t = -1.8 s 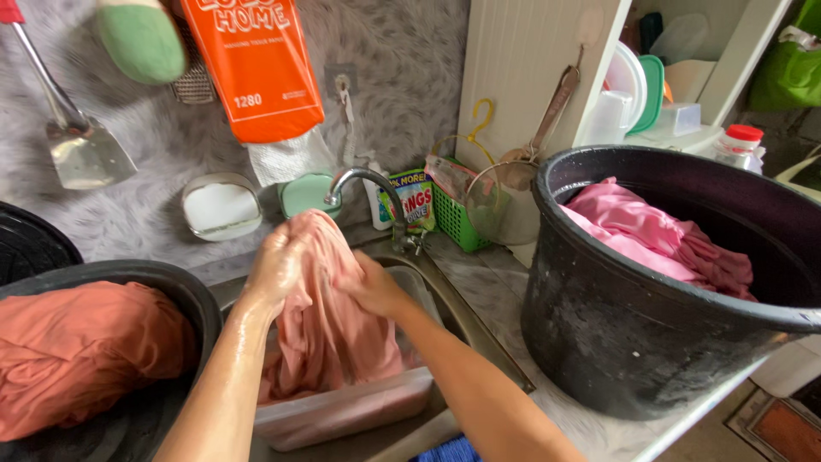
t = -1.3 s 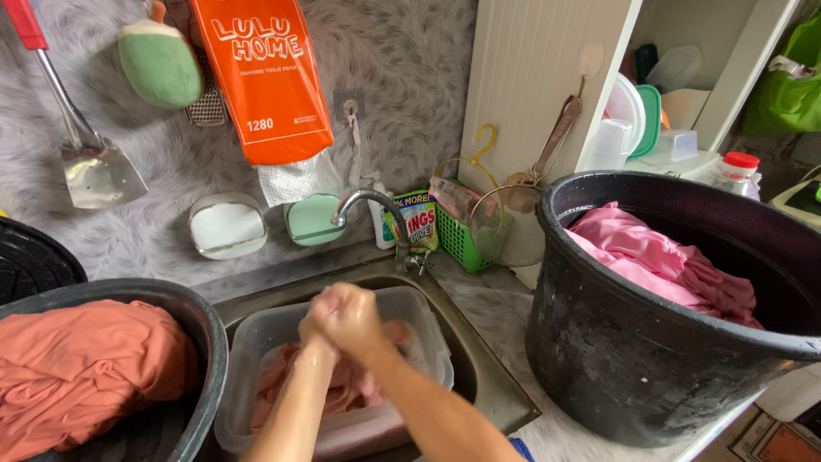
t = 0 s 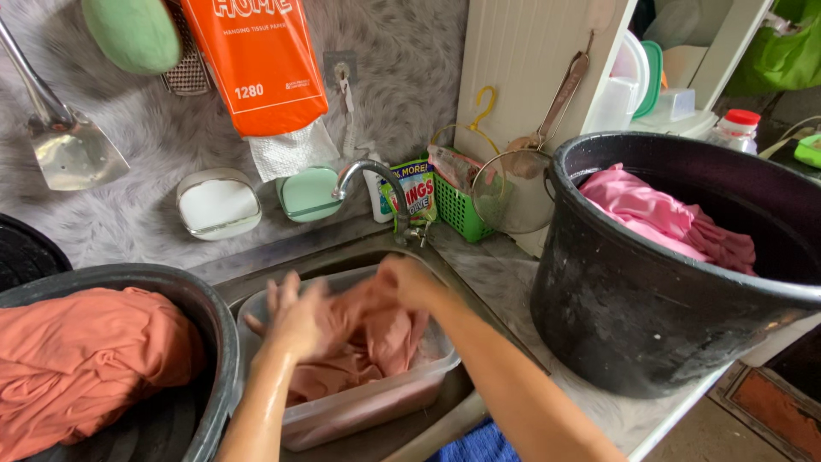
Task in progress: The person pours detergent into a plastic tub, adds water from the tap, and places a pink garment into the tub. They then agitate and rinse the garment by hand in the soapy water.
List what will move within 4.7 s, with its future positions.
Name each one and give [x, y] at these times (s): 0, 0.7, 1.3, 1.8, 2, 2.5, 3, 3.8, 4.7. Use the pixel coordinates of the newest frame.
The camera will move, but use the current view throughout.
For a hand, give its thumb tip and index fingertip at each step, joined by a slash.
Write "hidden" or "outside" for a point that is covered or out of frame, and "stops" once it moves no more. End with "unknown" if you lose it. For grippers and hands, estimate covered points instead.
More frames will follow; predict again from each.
peach-pink garment: [359, 336] [371, 361] [364, 306] [332, 350] [355, 350] [370, 320] [356, 355] [364, 366] [344, 362]
left hand: [323, 304]/[319, 303] [354, 342]/[344, 347] [270, 258]/[287, 256] [316, 271]/[335, 268] [340, 274]/[353, 280] [350, 309]/[340, 319] [328, 277]/[343, 280] [330, 339]/[325, 337] [314, 276]/[334, 293]
right hand: [383, 293]/[393, 283] [378, 306]/[362, 306] [410, 206]/[396, 196] [308, 300]/[326, 295] [328, 280]/[342, 287] [389, 223]/[382, 224] [317, 282]/[325, 287] [378, 356]/[379, 350] [314, 292]/[321, 294]

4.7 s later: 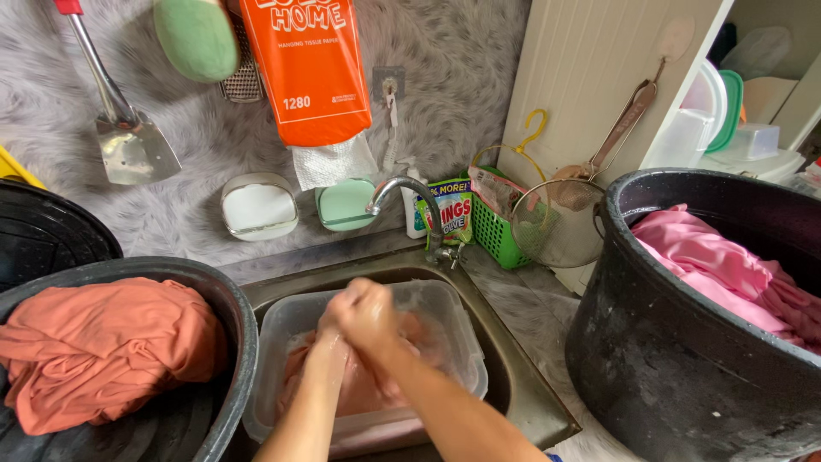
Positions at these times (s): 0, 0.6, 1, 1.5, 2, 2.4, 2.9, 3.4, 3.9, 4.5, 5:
peach-pink garment: [359, 372] [367, 371] [380, 347] [354, 317] [359, 269] [375, 362] [369, 348] [371, 372] [383, 322] [374, 368] [378, 369]
left hand: [338, 282]/[357, 300] [350, 290]/[369, 296] [363, 309]/[355, 283] [335, 235]/[342, 239] [229, 190]/[225, 177] [366, 343]/[365, 336] [322, 276]/[320, 271] [356, 289]/[363, 284] [327, 277]/[337, 275] [347, 256]/[357, 259] [362, 281]/[374, 286]
right hand: [337, 298]/[344, 302] [329, 304]/[340, 313] [387, 242]/[400, 257] [333, 354]/[343, 344] [442, 179]/[423, 188] [401, 339]/[405, 340] [399, 340]/[404, 341] [322, 307]/[341, 315] [414, 251]/[398, 250] [363, 296]/[375, 290] [361, 285]/[366, 291]

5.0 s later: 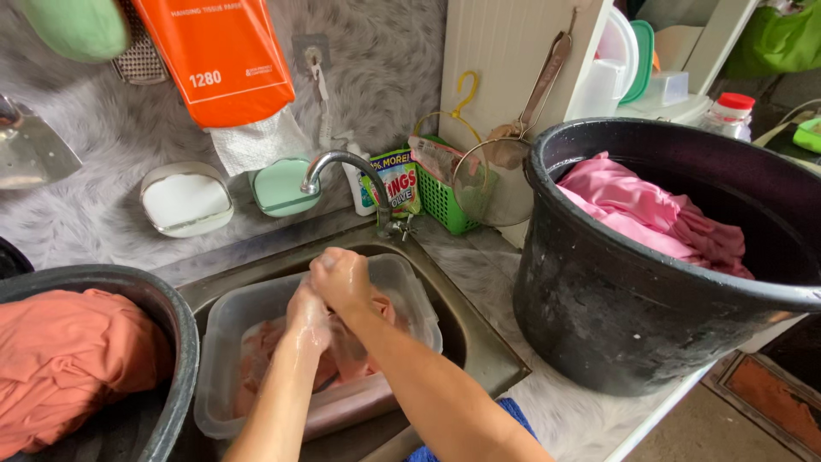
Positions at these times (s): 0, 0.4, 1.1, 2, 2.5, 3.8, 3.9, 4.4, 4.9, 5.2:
peach-pink garment: [336, 353] [331, 326] [322, 314] [332, 329] [301, 311] [339, 376] [335, 375] [318, 299] [334, 350] [320, 334]
left hand: [311, 268]/[326, 272] [254, 264]/[294, 265] [223, 270]/[257, 254] [324, 260]/[322, 276] [194, 208]/[217, 201] [298, 343]/[288, 352] [301, 339]/[291, 350] [254, 212]/[267, 220] [294, 271]/[315, 271] [278, 266]/[308, 278]
right hand: [307, 272]/[313, 277] [342, 252]/[357, 271] [375, 249]/[381, 276] [324, 253]/[342, 270] [364, 299]/[357, 284] [353, 347]/[355, 342] [352, 345]/[356, 340] [348, 269]/[344, 266] [299, 283]/[310, 295] [303, 279]/[313, 278]

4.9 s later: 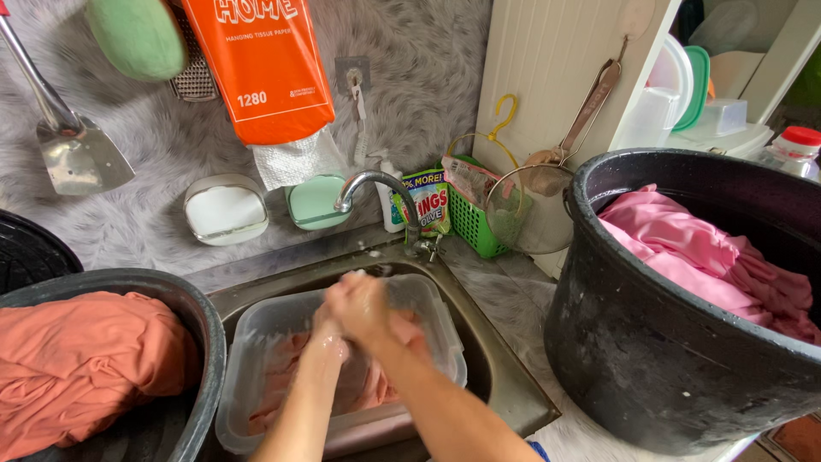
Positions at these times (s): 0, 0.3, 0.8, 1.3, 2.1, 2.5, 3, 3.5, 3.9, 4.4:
peach-pink garment: [359, 366] [348, 351] [359, 341] [351, 365] [352, 336] [338, 313] [354, 358] [275, 250] [345, 371] [355, 341]
left hand: [324, 283]/[344, 284] [310, 279]/[338, 292] [311, 276]/[334, 285] [326, 285]/[345, 290] [343, 280]/[346, 264] [227, 246]/[250, 235] [314, 273]/[336, 281] [152, 123]/[173, 149] [340, 354]/[333, 355] [340, 310]/[333, 319]
right hand: [329, 296]/[339, 308] [335, 294]/[344, 294] [298, 316]/[308, 315] [318, 296]/[328, 303] [359, 278]/[358, 270] [402, 253]/[388, 248] [299, 270]/[311, 276] [321, 104]/[360, 109] [380, 353]/[383, 349] [392, 247]/[387, 246]

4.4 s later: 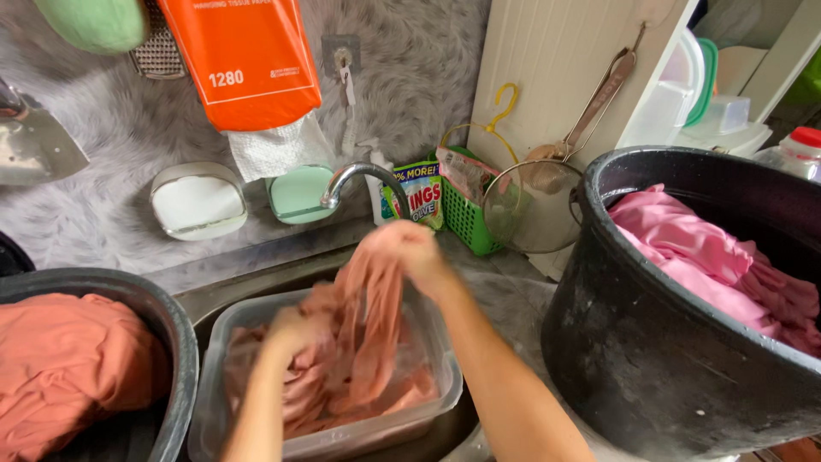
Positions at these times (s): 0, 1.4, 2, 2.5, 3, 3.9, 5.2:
peach-pink garment: [344, 346] [350, 368] [350, 384] [321, 336] [339, 377] [337, 378] [312, 322]
left hand: [327, 312]/[320, 321] [303, 298]/[316, 296] [327, 351]/[323, 359] [249, 260]/[267, 270] [330, 313]/[345, 322] [317, 328]/[327, 332] [197, 266]/[244, 243]
right hand: [385, 247]/[380, 245] [299, 299]/[315, 303] [420, 258]/[417, 244] [362, 287]/[356, 290] [323, 321]/[329, 321] [338, 301]/[360, 304] [395, 286]/[385, 274]

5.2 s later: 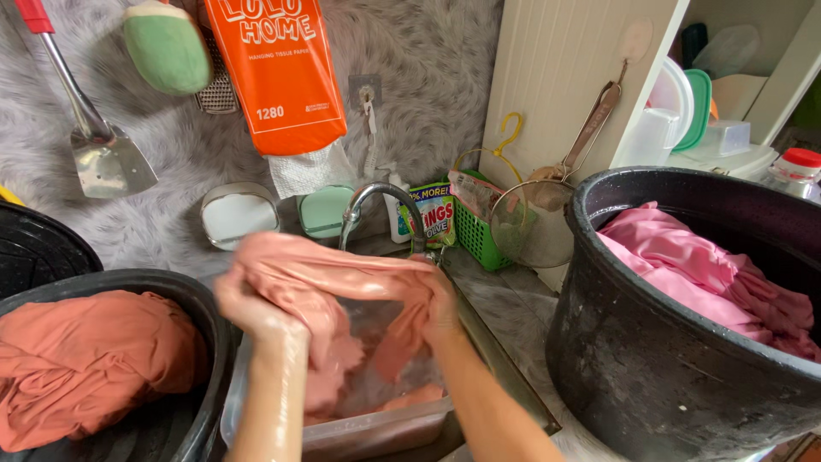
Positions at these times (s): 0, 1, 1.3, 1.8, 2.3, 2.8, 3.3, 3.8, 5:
peach-pink garment: [333, 308] [356, 370] [343, 354] [332, 342] [356, 368] [368, 360] [342, 367] [352, 351] [349, 354]
left hand: [244, 254]/[280, 238] [342, 289]/[363, 294] [344, 293]/[332, 283] [265, 252]/[275, 248] [333, 287]/[358, 291] [311, 299]/[340, 298] [346, 291]/[347, 292] [308, 288]/[331, 290] [301, 299]/[327, 291]
right hand: [406, 282]/[397, 271] [317, 324]/[327, 325] [352, 291]/[365, 307] [384, 315]/[378, 317] [329, 307]/[339, 320] [315, 321]/[332, 330] [319, 333]/[334, 311] [336, 316]/[335, 317] [335, 318]/[339, 318]

